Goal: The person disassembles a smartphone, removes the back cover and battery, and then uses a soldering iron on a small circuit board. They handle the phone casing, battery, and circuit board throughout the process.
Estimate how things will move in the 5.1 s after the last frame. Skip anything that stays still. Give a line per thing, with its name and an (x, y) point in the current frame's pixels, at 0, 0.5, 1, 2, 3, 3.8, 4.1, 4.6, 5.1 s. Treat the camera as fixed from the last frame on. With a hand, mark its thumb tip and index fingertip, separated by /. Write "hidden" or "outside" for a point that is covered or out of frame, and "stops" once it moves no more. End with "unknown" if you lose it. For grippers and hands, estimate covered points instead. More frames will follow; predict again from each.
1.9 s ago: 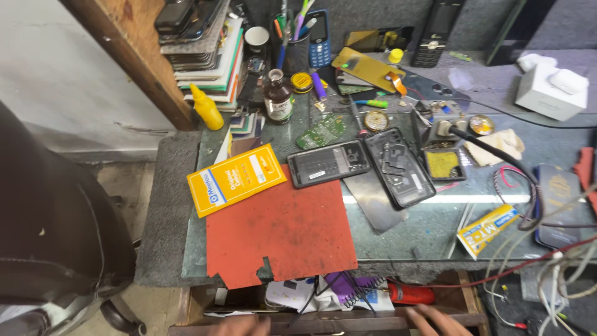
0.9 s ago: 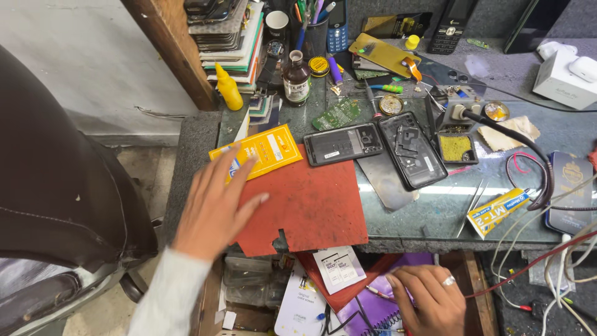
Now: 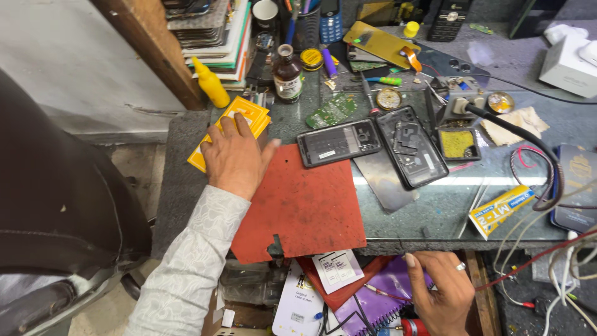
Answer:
black phone back cover: (340, 143) (340, 143) (331, 156) (258, 189) (258, 187) hidden hidden hidden hidden
grey phone back housing with inner plate: (411, 147) (411, 147) (411, 147) (412, 145) (377, 174) (380, 179) stops
gold-backed black display panel: (381, 45) (381, 45) (381, 45) (381, 45) (381, 45) (398, 55) (406, 42) (445, 46) (428, 64)
left hand: (274, 145)/(234, 116) (298, 148)/(274, 114) (316, 184)/(301, 127) (255, 220)/(225, 181) (261, 215)/(230, 182) (388, 69)/(402, 46) (399, 34)/(411, 23) (441, 27)/(458, 27) (459, 44)/(468, 36)
right hand: (411, 254)/(413, 256) (408, 256)/(411, 258) (415, 255)/(418, 257) (410, 180)/(451, 146) (368, 207)/(414, 178) (418, 215)/(432, 199) (425, 218)/(437, 202) (423, 218)/(434, 202) (416, 218)/(430, 199)

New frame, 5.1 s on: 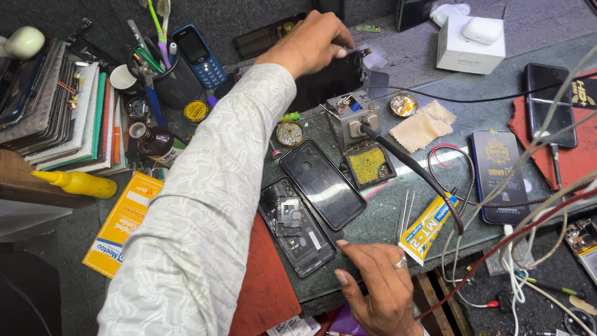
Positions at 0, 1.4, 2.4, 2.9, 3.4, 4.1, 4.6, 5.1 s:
opened smartphone body with battery: hidden (257, 199) (258, 323) outside (244, 328) (234, 311) stops
left hand: (345, 54)/(352, 43) (218, 202)/(280, 186) (210, 327)/(226, 292) (212, 329)/(229, 301) (198, 327)/(212, 313) outside outside (162, 309)/(142, 290)
right hand: (337, 267)/(346, 241) (336, 270)/(338, 252) outside/(302, 309) outside/(305, 314) outside/(269, 309) outside/(258, 284) (323, 300)/(319, 293) (342, 318)/(341, 312)

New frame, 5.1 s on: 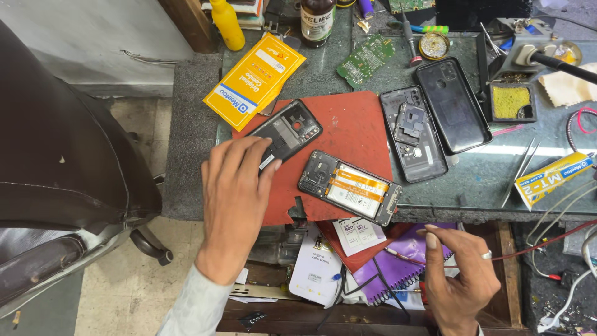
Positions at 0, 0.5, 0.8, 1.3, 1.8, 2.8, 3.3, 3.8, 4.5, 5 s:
black phone back cover: (278, 140) (279, 139) (277, 141) (280, 140) (265, 144) (353, 215) (363, 184) (352, 185) (350, 187) (362, 196)
opened smartphone body with battery: (350, 187) (350, 187) (350, 187) (350, 187) (350, 187) (350, 187) (350, 187) (351, 187) (350, 190) (362, 199)
left hand: (277, 164)/(266, 140) (275, 152)/(269, 144) (258, 141)/(256, 127) (277, 148)/(270, 140) (339, 132)/(340, 123) (361, 261)/(327, 166) (312, 210)/(285, 160) (314, 205)/(310, 169) (309, 206)/(309, 173) (313, 198)/(318, 183)
right hand: (431, 234)/(435, 227) (428, 232)/(433, 225) (433, 231)/(436, 224) (431, 228)/(434, 221) (431, 227)/(436, 220) (371, 278)/(378, 229) (384, 229)/(398, 177) (375, 229)/(381, 183) (377, 231)/(375, 187) (411, 206)/(405, 188)

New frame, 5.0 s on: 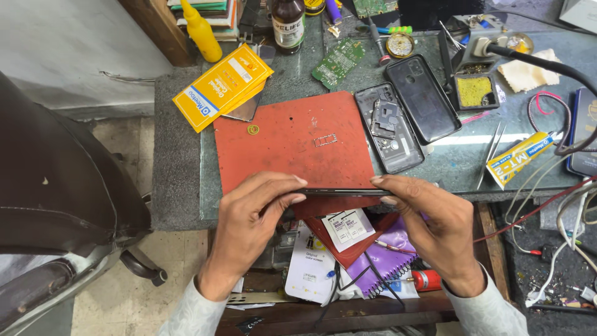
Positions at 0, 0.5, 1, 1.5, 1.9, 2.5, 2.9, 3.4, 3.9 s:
black phone back cover: (343, 190) (337, 195) (336, 198) (296, 191) (285, 188) (287, 185) (285, 181) (295, 172) (289, 175)
opened smartphone body with battery: (343, 193) (337, 196) (335, 203) (294, 192) (282, 184) (282, 183) (281, 179) (296, 173) (290, 178)
thin black side button strip: hidden hidden hidden hidden hidden (316, 96) (337, 161) (341, 161) (341, 161)
left hand: (297, 196)/(300, 182) (299, 201)/(305, 187) (299, 205)/(305, 194) (311, 205)/(259, 156) (291, 188)/(238, 148) (293, 189)/(240, 147) (289, 180)/(235, 140) (311, 175)/(246, 127) (318, 200)/(241, 133)
right hand: (390, 196)/(382, 179) (377, 199)/(372, 183) (378, 206)/(371, 190) (327, 227)/(330, 203) (325, 92)/(322, 79) (319, 99)/(319, 89) (353, 170)/(339, 160) (354, 217)/(344, 194) (348, 217)/(336, 192)

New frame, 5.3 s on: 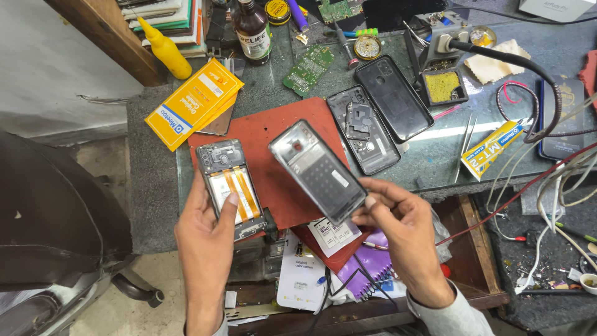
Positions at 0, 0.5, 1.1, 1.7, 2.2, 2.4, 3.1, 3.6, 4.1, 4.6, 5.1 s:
black phone back cover: (319, 172) (277, 235) (291, 252) (328, 251) (331, 258) (333, 265) (338, 265) (339, 265) (319, 270) (322, 276) (324, 279)
thin black side button strip: (316, 168) (316, 168) (312, 165) (314, 224) (314, 226) (320, 232) (320, 230) (322, 228) (313, 234) (304, 241) (324, 240)
left hand: (238, 197)/(210, 162) (258, 243)/(235, 181) (266, 283)/(249, 193) (348, 290)/(297, 203) (356, 302)/(309, 211) (354, 310)/(315, 216) (359, 309)/(311, 212) (349, 300)/(307, 212) (304, 299)/(280, 214) (328, 311)/(289, 224) (319, 308)/(287, 222)
right hand: (370, 199)/(360, 182) (344, 233)/(323, 229) (319, 166)/(313, 163) (326, 227)/(325, 215) (326, 233)/(327, 218) (336, 235)/(330, 225) (333, 239)/(330, 227) (334, 234)/(334, 223) (331, 232)/(325, 220) (314, 249)/(307, 232) (337, 251)/(331, 234)

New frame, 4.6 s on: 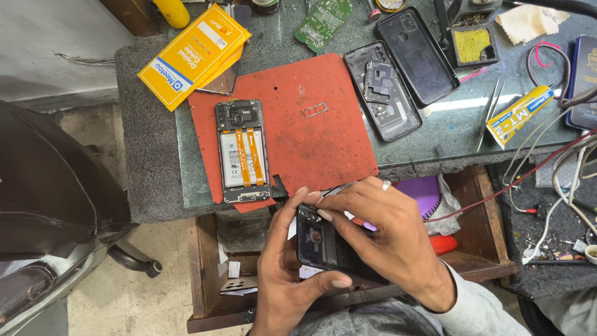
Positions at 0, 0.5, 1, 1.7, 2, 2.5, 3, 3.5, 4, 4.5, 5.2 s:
black phone back cover: (338, 245) (341, 248) (342, 250) (346, 247) (347, 247) (345, 245) (342, 243) (350, 242) (350, 244) (347, 246) (245, 267)
thin black side button strip: (318, 208) (340, 207) (339, 214) (345, 219) (344, 219) (343, 217) (344, 214) (345, 216) hidden hidden hidden
left hand: (346, 280)/(300, 192) (340, 277)/(298, 190) (324, 251)/(307, 195) (330, 222)/(327, 213) (330, 223)/(325, 210) (329, 220)/(333, 208) (335, 224)/(339, 208) (337, 224)/(340, 211) (330, 221)/(336, 207) (319, 219)/(331, 211) (223, 262)/(221, 242)
right hand: (329, 217)/(323, 199) (353, 219)/(348, 201) (350, 223)/(346, 207) (356, 229)/(353, 210) (359, 227)/(354, 210) (357, 229)/(354, 210) (354, 222)/(355, 207) (355, 227)/(357, 211) (356, 224)/(356, 209) (355, 228)/(352, 212) (223, 187)/(263, 99)

